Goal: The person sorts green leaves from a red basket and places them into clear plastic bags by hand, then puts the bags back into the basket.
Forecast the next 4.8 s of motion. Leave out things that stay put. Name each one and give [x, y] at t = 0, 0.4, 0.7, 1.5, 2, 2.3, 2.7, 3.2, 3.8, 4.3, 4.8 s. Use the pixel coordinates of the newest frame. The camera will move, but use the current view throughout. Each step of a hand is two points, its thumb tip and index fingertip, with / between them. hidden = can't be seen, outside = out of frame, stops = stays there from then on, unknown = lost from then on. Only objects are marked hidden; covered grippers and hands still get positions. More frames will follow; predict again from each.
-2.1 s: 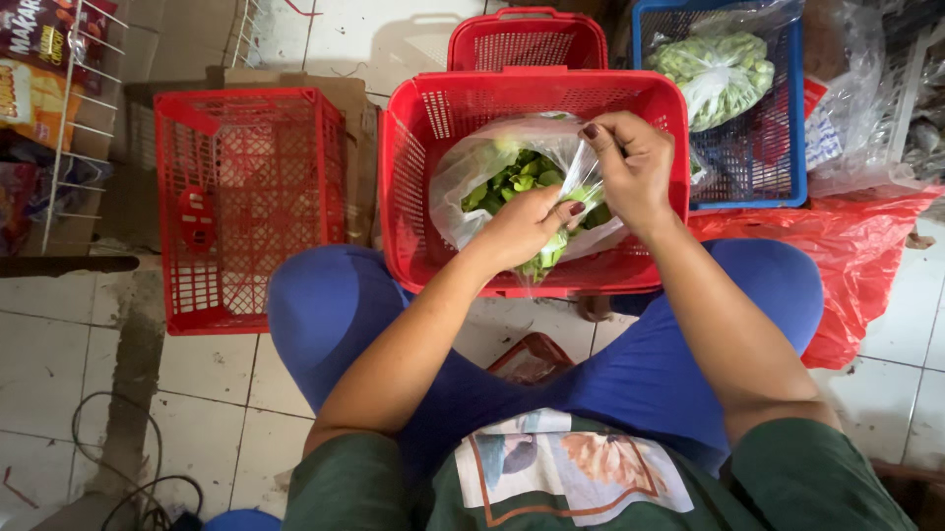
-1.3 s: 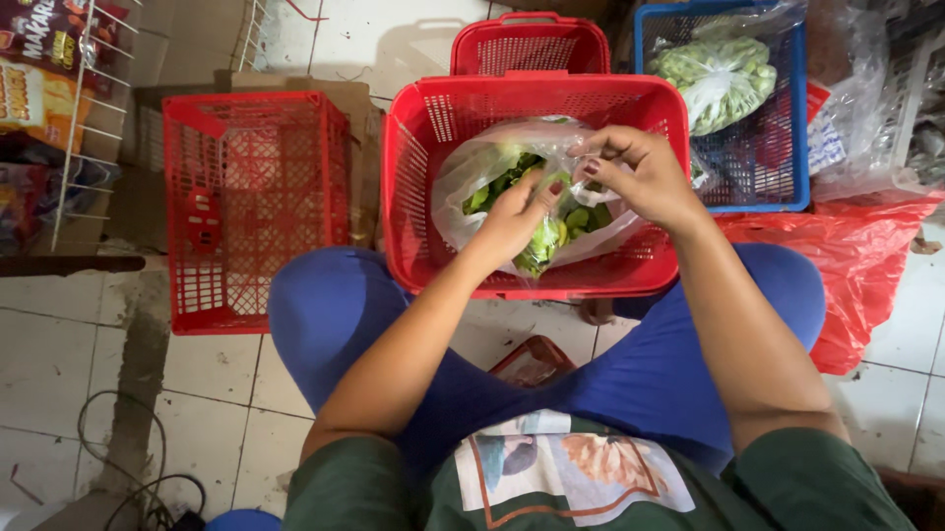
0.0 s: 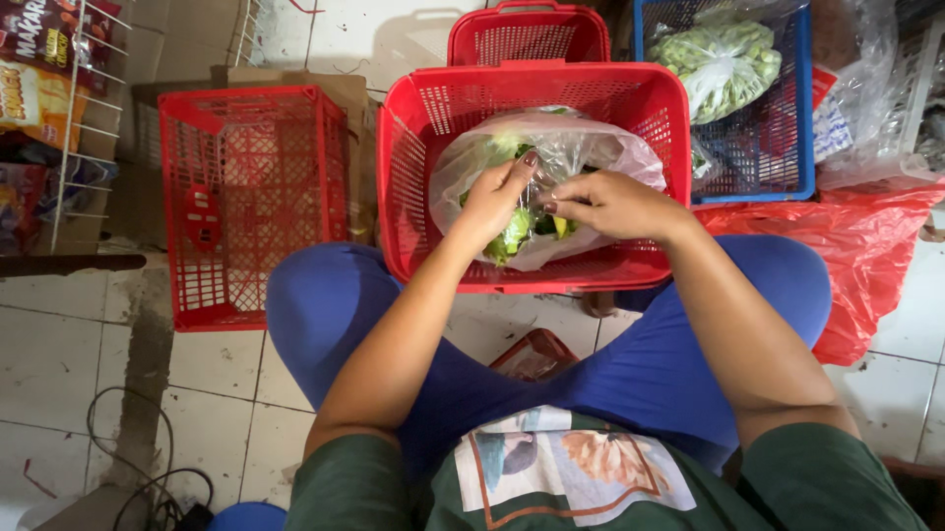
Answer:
small clear bag of green leaves: [512, 230] [513, 231] [517, 233] [538, 222] [543, 226] [539, 224] [544, 225] [541, 231] [543, 253] [560, 255] [558, 244]
small clear bag of green leaves: [701, 164] [701, 164] [701, 164] [677, 173] [666, 177] [671, 172] [698, 153] [735, 134] [706, 156] stops
left hand: [530, 162]/[539, 170] [534, 161]/[532, 179] [555, 180]/[552, 179] [535, 193]/[552, 187] [532, 190]/[549, 187] [530, 185]/[540, 182] [537, 182]/[549, 181] [544, 171]/[554, 180] [566, 216]/[578, 201] [583, 219]/[590, 206] [564, 222]/[566, 208]
right hand: [551, 212]/[537, 202] [558, 199]/[547, 194] [569, 175]/[572, 173] [684, 129]/[683, 110] [677, 176]/[682, 156] [668, 190]/[684, 170] [711, 167]/[723, 151] [749, 160]/[756, 141] [591, 209]/[589, 191] [629, 179]/[629, 175] [596, 209]/[611, 195]

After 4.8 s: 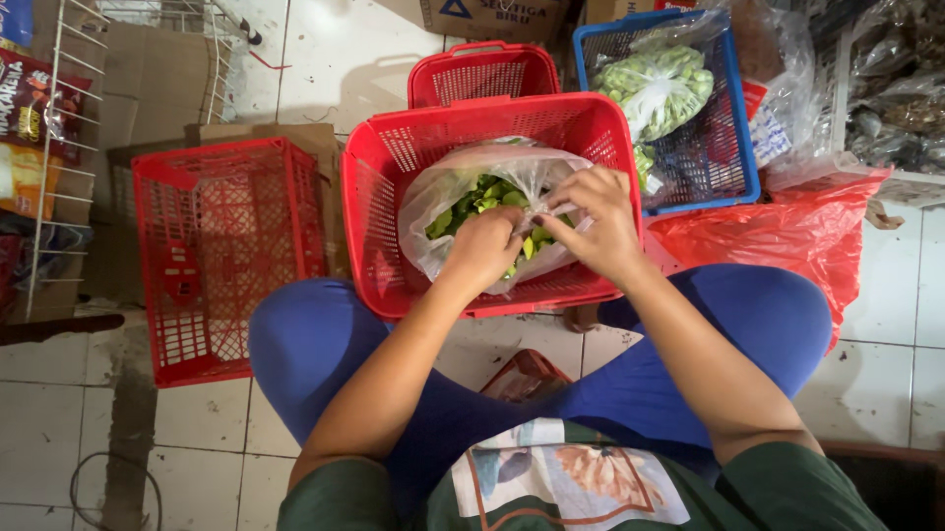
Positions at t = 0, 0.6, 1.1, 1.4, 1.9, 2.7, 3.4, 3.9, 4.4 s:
small clear bag of green leaves: [514, 257] [516, 245] [518, 242] [530, 239] [545, 238] [533, 231] [533, 159] [569, 196] [590, 237]
left hand: [519, 235]/[520, 222] [515, 231]/[512, 220] [516, 238]/[516, 223] [522, 244]/[523, 232] [531, 245]/[530, 235] [533, 242]/[524, 224] [494, 193]/[493, 179] [510, 214]/[513, 194] [519, 241]/[535, 230]
right hand: [542, 220]/[554, 205] [539, 221]/[542, 219] [544, 220]/[543, 220] [558, 210]/[570, 224] [621, 173]/[616, 184] [589, 174]/[588, 184] [527, 237]/[520, 231] [554, 235]/[550, 199] [570, 225]/[558, 215]

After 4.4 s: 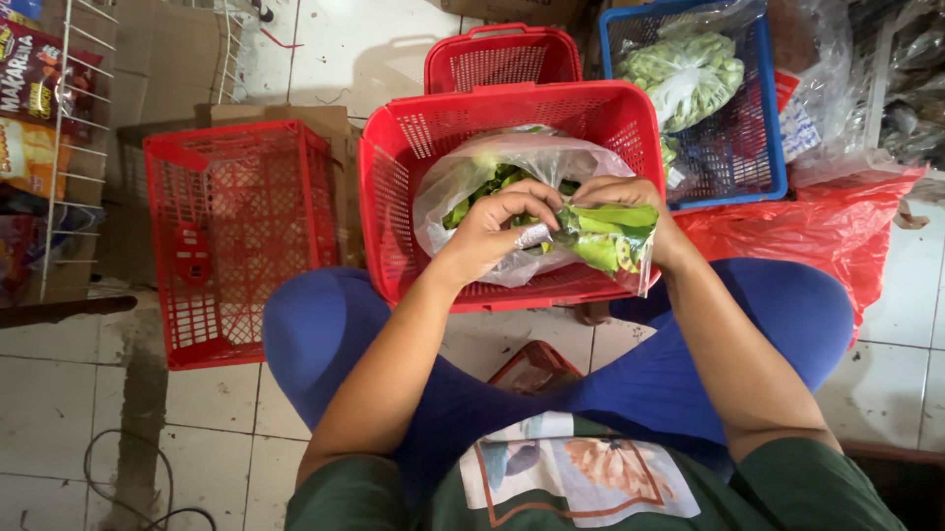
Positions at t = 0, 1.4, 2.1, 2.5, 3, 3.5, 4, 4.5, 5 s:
small clear bag of green leaves: [608, 236] [547, 268] [528, 263] [525, 263] [511, 276] [521, 227] [538, 250] [531, 176] [576, 193]
left hand: [536, 237]/[552, 228] [566, 228]/[567, 217] [550, 226]/[545, 224] [536, 225]/[528, 226] [536, 247]/[530, 240] [534, 230]/[528, 204] [536, 223]/[531, 211] [519, 199]/[509, 194] [522, 204]/[525, 186]
right hand: [587, 222]/[575, 211] [576, 191]/[575, 190] [568, 206]/[564, 198] [587, 198]/[560, 181] [565, 251]/[568, 249] [553, 212]/[555, 220] [565, 196]/[562, 191] [568, 193]/[573, 184] [556, 218]/[548, 192]

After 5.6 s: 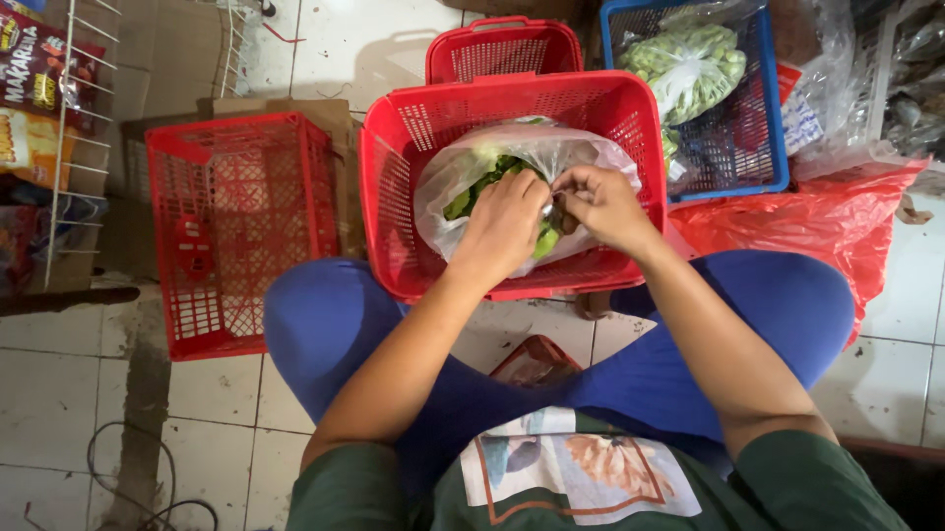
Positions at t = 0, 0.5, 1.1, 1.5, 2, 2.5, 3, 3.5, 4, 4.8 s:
small clear bag of green leaves: [548, 233] [552, 218] [550, 152] [553, 159] [542, 208] [544, 223] [545, 218] [549, 213] [559, 213] [564, 229]
left hand: [536, 214]/[543, 198] [549, 196]/[546, 184] [533, 185]/[530, 179] [539, 191]/[538, 173] [545, 205]/[540, 190] [538, 196]/[538, 193] [536, 191]/[534, 188] [545, 199]/[546, 188] stops
right hand: [560, 197]/[553, 192] [569, 182]/[567, 176] [544, 199]/[550, 182] [551, 197]/[554, 185] [561, 196]/[558, 180] [555, 202]/[557, 193] [563, 205]/[551, 191] [563, 196]/[561, 183] [568, 199]/[567, 181] [568, 187]/[575, 182]

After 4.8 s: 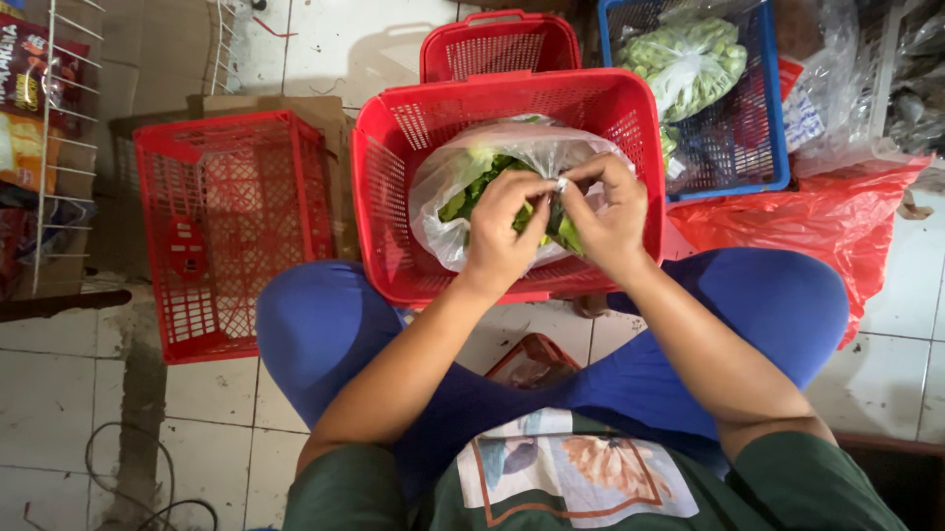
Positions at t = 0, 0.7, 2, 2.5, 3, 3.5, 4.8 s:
small clear bag of green leaves: [563, 226] [559, 232] [530, 232] [547, 244] [545, 242] [560, 233] [557, 137]
left hand: [547, 201]/[549, 184] [543, 194]/[538, 189] [525, 164]/[535, 155] [547, 194]/[568, 204] [558, 204]/[568, 212] [563, 207]/[569, 190] [530, 181]/[510, 145]
right hand: [566, 183]/[573, 177] [556, 198]/[557, 188] [544, 205]/[539, 195] [562, 197]/[560, 190] [581, 176]/[584, 177] [588, 155]/[594, 165] [568, 166]/[582, 140]

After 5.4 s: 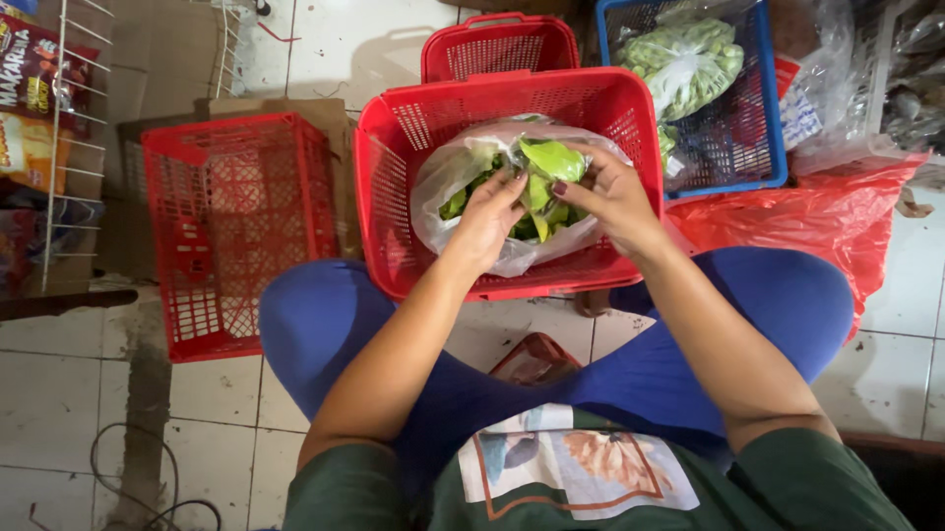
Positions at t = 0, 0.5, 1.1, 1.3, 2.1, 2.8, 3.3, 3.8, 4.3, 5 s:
small clear bag of green leaves: [548, 171] [545, 175] [724, 122] [726, 137] [687, 160] [699, 151] [708, 145] [708, 145] [708, 145] hidden
small clear bag of green leaves: [667, 145] [667, 145] [667, 145] [667, 145] [667, 145] [688, 139] [681, 144] [681, 144] hidden hidden
large knotted bag of pale green vegetables: [679, 66] [679, 66] [679, 66] [679, 66] [679, 66] [679, 66] [679, 66] [679, 66] [692, 63] [685, 115]
left hand: [521, 173]/[535, 164] [517, 178]/[514, 165] [502, 180]/[506, 168] [507, 186]/[513, 174] [516, 200]/[517, 185] [535, 212]/[539, 198] [533, 212]/[538, 197] [526, 199]/[533, 185] [529, 195]/[536, 178] [521, 194]/[528, 178]
right hand: [563, 188]/[562, 148] [555, 198]/[557, 159] [748, 139]/[760, 100] [748, 144]/[755, 118] [690, 136]/[684, 128] [694, 151]/[703, 131] [649, 176]/[654, 152] [648, 188]/[645, 179] [672, 112]/[659, 87] [689, 145]/[679, 141]

